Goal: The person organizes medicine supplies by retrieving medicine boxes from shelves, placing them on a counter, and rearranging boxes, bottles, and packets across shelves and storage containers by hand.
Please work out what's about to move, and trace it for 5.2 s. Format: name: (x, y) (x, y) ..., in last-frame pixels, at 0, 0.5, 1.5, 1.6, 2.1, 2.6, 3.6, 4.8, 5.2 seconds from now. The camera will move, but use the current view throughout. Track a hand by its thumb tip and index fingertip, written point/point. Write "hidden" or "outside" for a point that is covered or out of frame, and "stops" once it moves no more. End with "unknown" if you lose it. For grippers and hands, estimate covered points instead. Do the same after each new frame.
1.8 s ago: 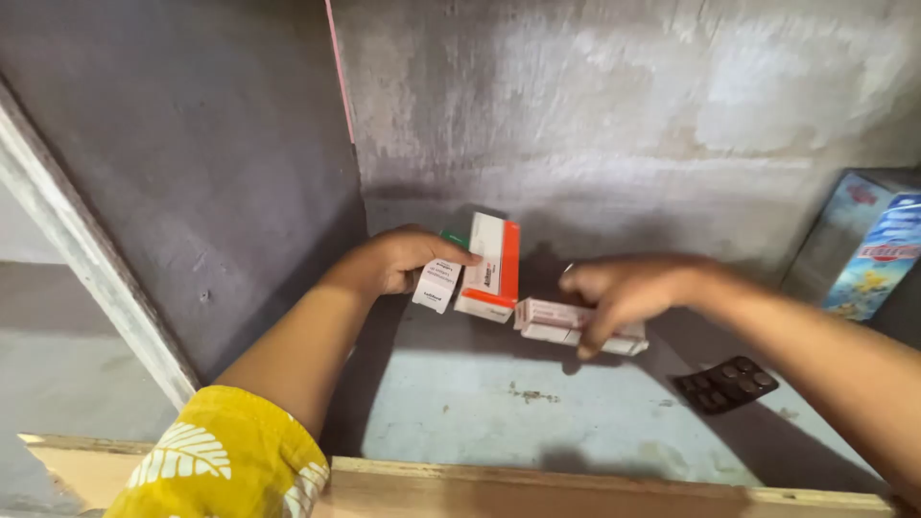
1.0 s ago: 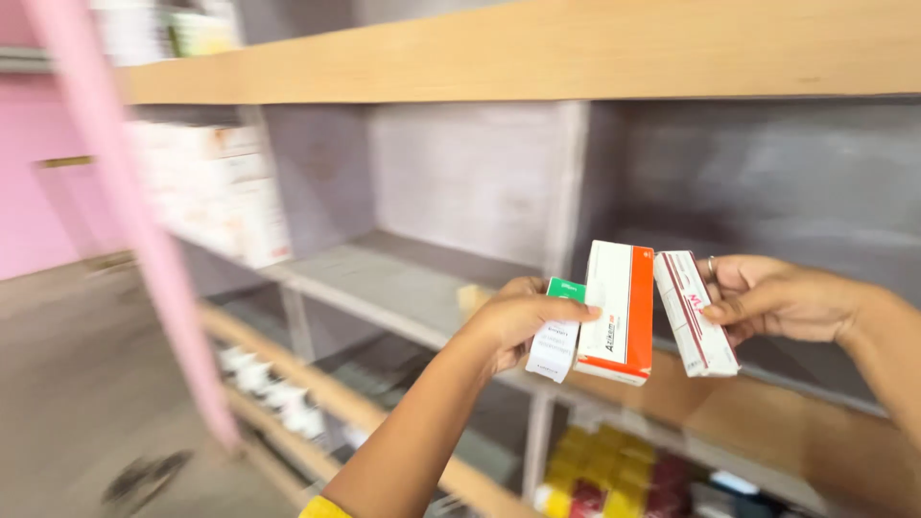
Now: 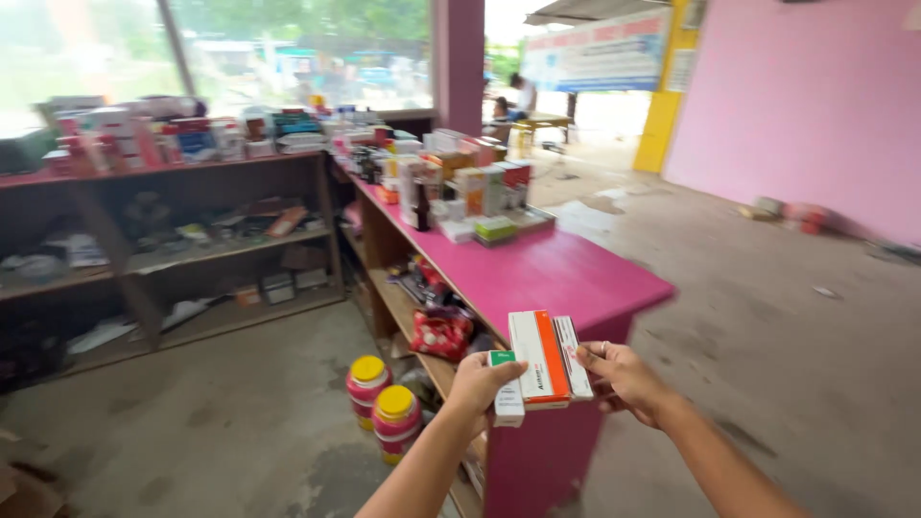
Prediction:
orange-white and green-white medicine boxes: (528, 366) (466, 264) (446, 228) stops
slim white box with maroon stripes: (573, 357) (499, 273) hidden hidden hidden hidden hidden hidden hidden
left hand: (521, 364)/(520, 363) (470, 273)/(470, 276) (550, 230)/(531, 214) (611, 253)/(594, 232) outside unknown
right hand: (580, 348)/(571, 359) (504, 276)/(503, 280) (609, 298)/(603, 304) (661, 324)/(655, 331) outside unknown

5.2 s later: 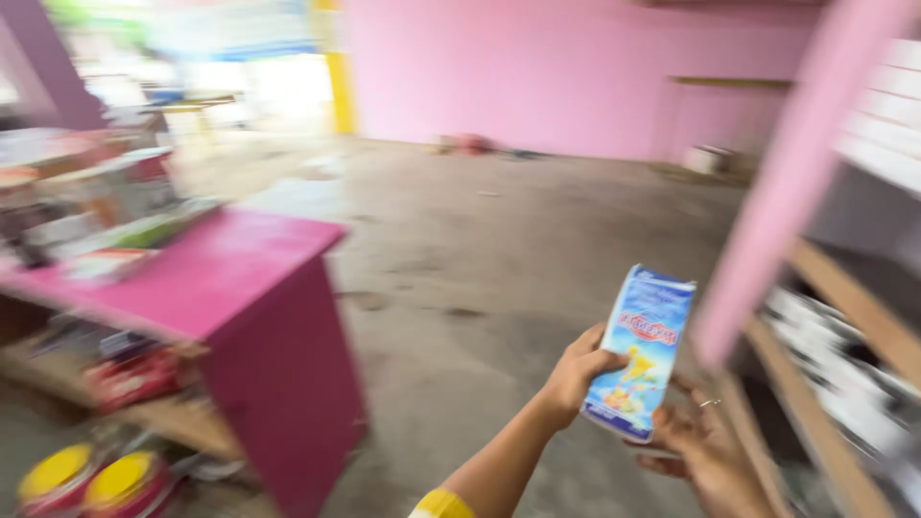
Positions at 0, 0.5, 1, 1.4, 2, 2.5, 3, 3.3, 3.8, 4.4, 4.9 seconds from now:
blue Elbeevit box: (640, 353) (230, 349) (70, 303) (52, 248) (102, 228) (131, 219) stops
red and purple floral pouches: (132, 378) (132, 378) (132, 378) (132, 378) (132, 378) (132, 378) (132, 378) (140, 388) (147, 386) (158, 384) (174, 366)
clear plastic bag with teal box: hidden hidden hidden hidden hidden (200, 384) (200, 384) (200, 384) (200, 384) (221, 388) (240, 386)
left hand: (620, 357)/(629, 331) (198, 350)/(218, 330) (10, 330)/(34, 313) outside/(10, 261) (37, 260)/(42, 238) (7, 281)/(19, 264) (67, 366)/(76, 357) (125, 369)/(130, 363) (124, 362)/(133, 359) (190, 405)/(202, 397) (209, 364)/(220, 353)
right hand: (655, 408)/(667, 380) (251, 372)/(268, 345) (71, 331)/(111, 306) (17, 278)/(61, 252) (64, 250)/(92, 228) (10, 262)/(27, 255) (97, 373)/(107, 369) (164, 378)/(184, 353) (156, 388)/(179, 369) (215, 390)/(247, 377) (237, 392)/(262, 392)

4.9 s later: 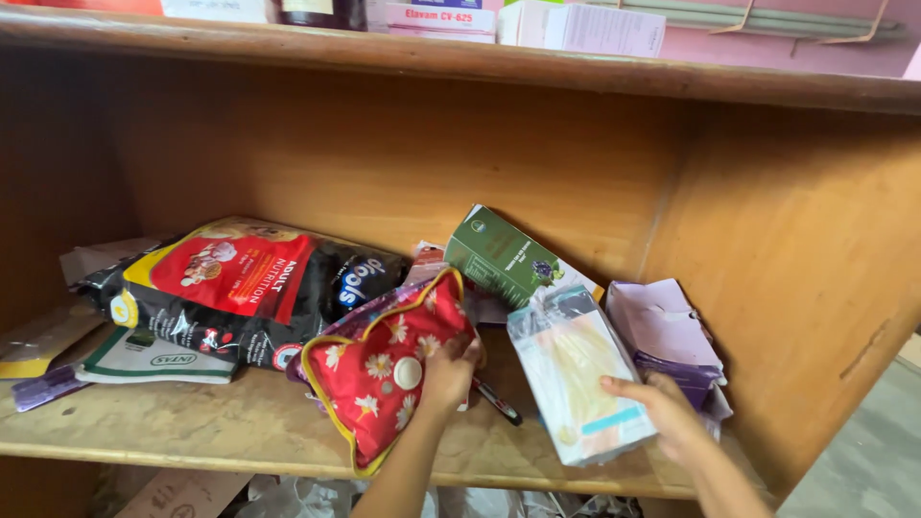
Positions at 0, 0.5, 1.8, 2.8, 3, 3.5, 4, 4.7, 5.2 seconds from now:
red and purple floral pouches: (389, 371) (412, 387) hidden (416, 381) (419, 388) (507, 357) (660, 279) (639, 281) (662, 258)
clear plastic bag with teal box: (578, 377) (540, 367) outside outside stops
left hand: (479, 350)/(473, 334) (527, 410)/(507, 357) outside (364, 361)/(371, 360) (363, 375)/(368, 372) (487, 395)/(507, 380) (612, 287)/(615, 281) (585, 289)/(580, 301) (620, 287)/(615, 306)
right hand: (608, 382)/(613, 383) (576, 392)/(564, 369) outside (442, 384)/(489, 324) (432, 392)/(516, 351) (566, 387)/(576, 341) (665, 249)/(669, 222) (638, 340)/(660, 285) (678, 285)/(692, 243)

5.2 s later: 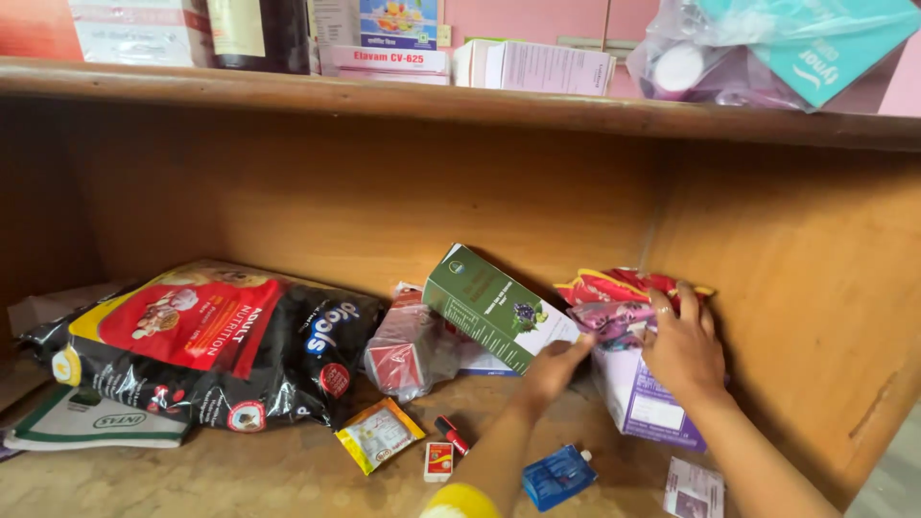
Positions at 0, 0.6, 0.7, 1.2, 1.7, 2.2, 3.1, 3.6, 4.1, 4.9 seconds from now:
red and purple floral pouches: (626, 307) (615, 326) (614, 320) (621, 328) (625, 332) (620, 321) (658, 266) hidden hidden hidden
tall green Oxi-Madhu box: (499, 311) (490, 298) (488, 299) (487, 280) (511, 289) (489, 330) (523, 227) hidden hidden hidden
left hand: (585, 337)/(583, 355) (542, 338)/(515, 350) (539, 339)/(512, 346) (514, 350)/(470, 321) (516, 365)/(490, 331) (483, 395)/(468, 363) (475, 512)/(460, 470) unknown
right hand: (643, 335)/(654, 291) (625, 375)/(651, 333) (631, 369)/(651, 331) (644, 373)/(663, 335) (646, 379)/(666, 340) (636, 382)/(659, 326) (623, 510)/(594, 426) unknown

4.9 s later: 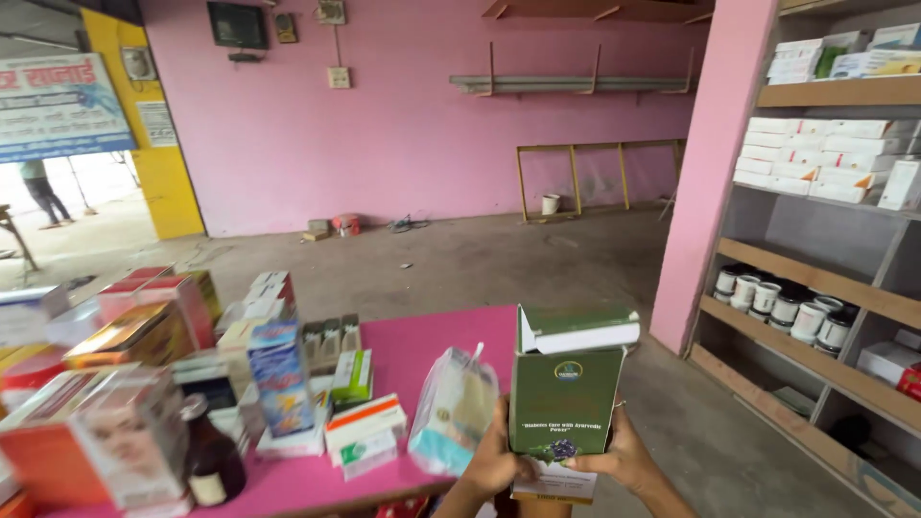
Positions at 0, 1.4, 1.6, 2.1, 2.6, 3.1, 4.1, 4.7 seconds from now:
clear plastic bag with teal box: (455, 413) (455, 413) (455, 413) (455, 413) (455, 413) (462, 419) (477, 433) outside
tall green Oxi-Madhu box: (566, 403) (603, 332) (611, 326) (550, 310) (467, 269) (433, 253) (432, 275) (432, 275)
left hand: (531, 474)/(525, 398) (534, 293)/(532, 286) (565, 333)/(528, 283) (535, 361)/(480, 313) (476, 309)/(431, 290) (445, 297)/(399, 286) (500, 412)/(467, 394) outside
right hand: (573, 463)/(588, 390) (592, 298)/(575, 290) (577, 358)/(600, 297) (543, 378)/(543, 352) (475, 333)/(469, 317) (440, 321)/(435, 307) (503, 415)/(491, 399) outside

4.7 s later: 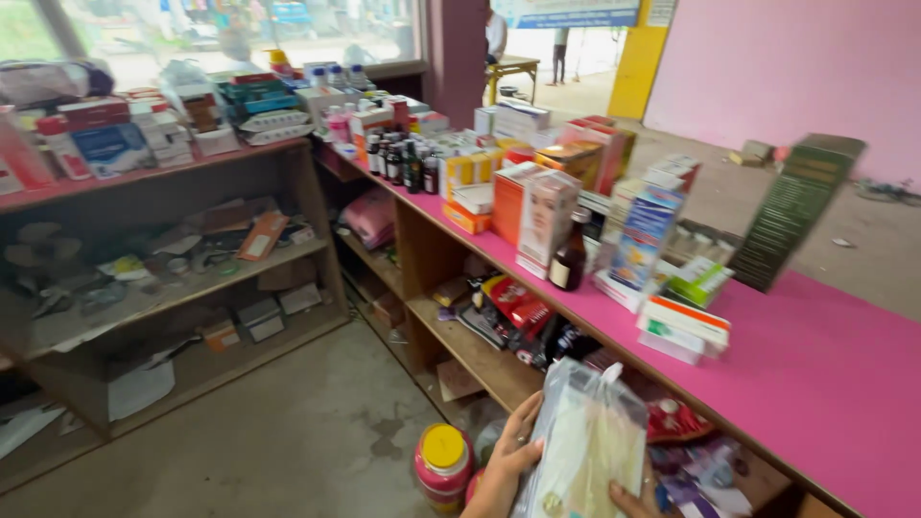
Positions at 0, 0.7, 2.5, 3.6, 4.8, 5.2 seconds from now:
clear plastic bag with teal box: (587, 446) (415, 348) (480, 331) (458, 271) stops
black and red Drools pet food bag: (530, 319) (530, 319) (530, 319) (530, 319) (503, 317) (498, 316)
left hand: (541, 443)/(538, 397) (380, 324)/(388, 320) (449, 333)/(460, 335) (434, 268)/(445, 268) (493, 304)/(477, 297) (497, 295)/(487, 288)
right hand: (615, 475)/(628, 422) (437, 343)/(453, 338) unknown

